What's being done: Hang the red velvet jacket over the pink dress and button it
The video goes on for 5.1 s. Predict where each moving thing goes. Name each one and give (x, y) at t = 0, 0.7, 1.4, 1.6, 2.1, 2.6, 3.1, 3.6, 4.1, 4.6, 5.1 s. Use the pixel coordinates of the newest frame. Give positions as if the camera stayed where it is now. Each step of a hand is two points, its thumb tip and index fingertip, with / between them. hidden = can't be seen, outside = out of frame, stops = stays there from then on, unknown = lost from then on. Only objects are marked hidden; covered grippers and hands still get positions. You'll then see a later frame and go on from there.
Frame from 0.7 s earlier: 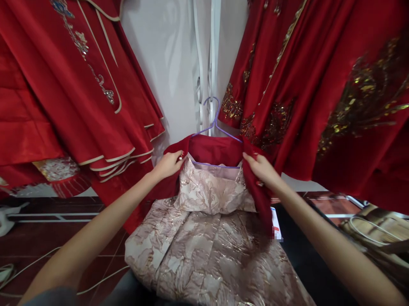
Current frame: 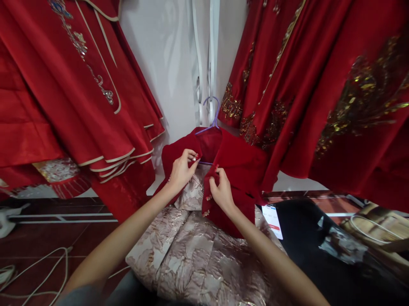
red velvet jacket: (227, 162) (221, 174) (217, 178) (217, 178) (217, 178) (216, 174) (215, 174) (215, 172) (214, 170) (214, 170) (214, 174)
left hand: (198, 160)/(196, 156) (208, 163)/(208, 160) (215, 165)/(212, 166) (215, 166)/(212, 165) (214, 166)/(214, 167) (207, 186)/(210, 181) (198, 196)/(204, 193) (187, 184)/(185, 177) (187, 181)/(187, 175) (187, 178)/(188, 175) (174, 209)/(174, 200)
right hand: (213, 178)/(212, 175) (217, 170)/(219, 157) (218, 162)/(216, 159) (217, 163)/(216, 158) (216, 164)/(215, 157) (230, 188)/(230, 184) (205, 194)/(208, 188) (207, 185)/(213, 185) (192, 177)/(193, 177) (193, 176)/(193, 176) (209, 201)/(210, 197)

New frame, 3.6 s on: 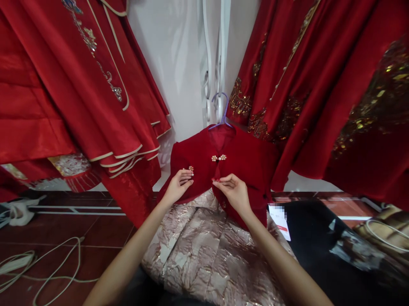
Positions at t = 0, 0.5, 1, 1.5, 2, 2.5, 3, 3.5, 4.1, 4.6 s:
left hand: (193, 181)/(191, 174) (194, 178)/(194, 172) (193, 175)/(195, 172) (180, 206)/(180, 196) (203, 196)/(198, 198) (200, 189)/(198, 196) (202, 195)/(199, 189) (200, 193)/(202, 191) (200, 195)/(203, 195) (203, 196)/(205, 195)
right hand: (214, 183)/(220, 183) (199, 174)/(200, 174) (200, 173)/(200, 173) (215, 199)/(217, 195) (219, 203)/(219, 194) (209, 197)/(211, 188) (205, 193)/(211, 190) stops

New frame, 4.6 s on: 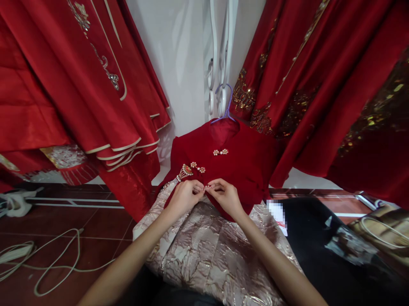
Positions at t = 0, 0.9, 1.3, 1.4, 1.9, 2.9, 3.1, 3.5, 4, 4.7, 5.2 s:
red velvet jacket: (222, 167) (221, 167) (223, 167) (223, 168) (222, 167) (223, 168) (223, 169) (227, 170) (228, 172) (223, 141) (223, 156)
left hand: (203, 191)/(206, 191) (195, 183)/(198, 181) (205, 191)/(201, 190) (204, 192)/(201, 191) (203, 191)/(203, 191) (199, 165)/(201, 167) (204, 159)/(207, 157) (224, 154)/(224, 154) (210, 148)/(214, 131) (175, 133)/(177, 129) (170, 153)/(168, 153)
right hand: (208, 188)/(209, 186) (219, 180)/(217, 179) (211, 191)/(211, 190) (208, 193)/(210, 191) (207, 192)/(211, 192) (213, 202)/(217, 198) (216, 206)/(219, 201) (229, 209)/(230, 203) (223, 159)/(224, 149) (251, 148)/(263, 131) (261, 157)/(270, 160)

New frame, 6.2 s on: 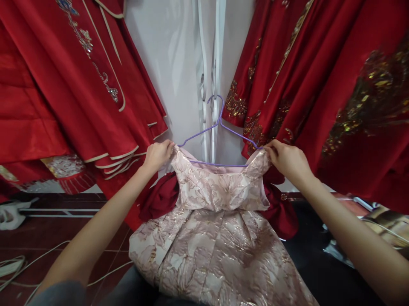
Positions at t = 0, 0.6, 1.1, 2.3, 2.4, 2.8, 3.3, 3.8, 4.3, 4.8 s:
pink brocade dress: (219, 232) (217, 243) (219, 238) (220, 239) (219, 238) (216, 234) stops
left hand: (172, 145)/(170, 145) (198, 170)/(197, 172) (230, 177)/(229, 178) (227, 167)/(229, 170) (219, 161)/(221, 163) (164, 152)/(163, 153) (162, 157)/(162, 158) (167, 155)/(166, 153) (162, 161)/(162, 158) (182, 140)/(184, 138)
right hand: (268, 149)/(268, 149) (259, 185)/(262, 186) (275, 158)/(276, 158) (255, 142)/(255, 140) (251, 142)/(249, 142) stops

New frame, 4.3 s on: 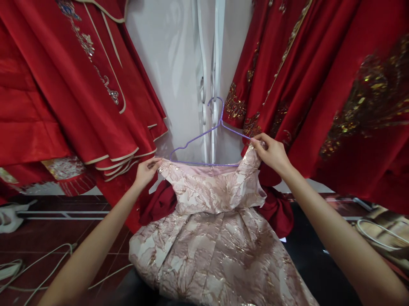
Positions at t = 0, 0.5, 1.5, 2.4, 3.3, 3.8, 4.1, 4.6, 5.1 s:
red velvet jacket: (278, 211) (278, 211) (203, 155) (214, 154) (218, 154) (218, 155) (217, 156) (223, 167) (222, 177)
pink brocade dress: (217, 234) (217, 233) (223, 232) (210, 242) stops
left hand: (163, 162)/(162, 160) (183, 141)/(185, 140) (184, 130)/(185, 123) (183, 135)/(188, 129) (159, 136)/(164, 136) (170, 151)/(166, 150) (187, 152)/(185, 154) (210, 175)/(211, 168) (209, 174)/(213, 167)
right hand: (253, 141)/(253, 143) (252, 142)/(252, 144) (253, 136)/(257, 149) (235, 144)/(238, 142) (291, 147)/(278, 141) (271, 163)/(281, 164) (247, 156)/(254, 163) (224, 181)/(228, 180) (221, 174)/(222, 166)

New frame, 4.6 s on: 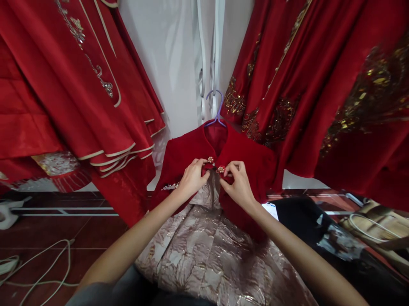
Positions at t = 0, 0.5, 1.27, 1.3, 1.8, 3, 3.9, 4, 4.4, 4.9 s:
red velvet jacket: (220, 163) (219, 173) (219, 174) (219, 174) (220, 174) (218, 171) (216, 169) stops
left hand: (208, 171)/(209, 163) (207, 170)/(211, 163) (212, 173)/(215, 165) (213, 171)/(215, 166) (217, 167)/(215, 166) (216, 179)/(220, 175) (194, 180)/(195, 173) stops
right hand: (222, 177)/(226, 175) (219, 170)/(220, 162) (220, 162)/(221, 159) (220, 162)/(221, 159) (220, 164)/(221, 157) (229, 182)/(231, 174) (204, 182)/(204, 174) (202, 177)/(201, 168) (199, 174)/(195, 168) (198, 174)/(192, 169)

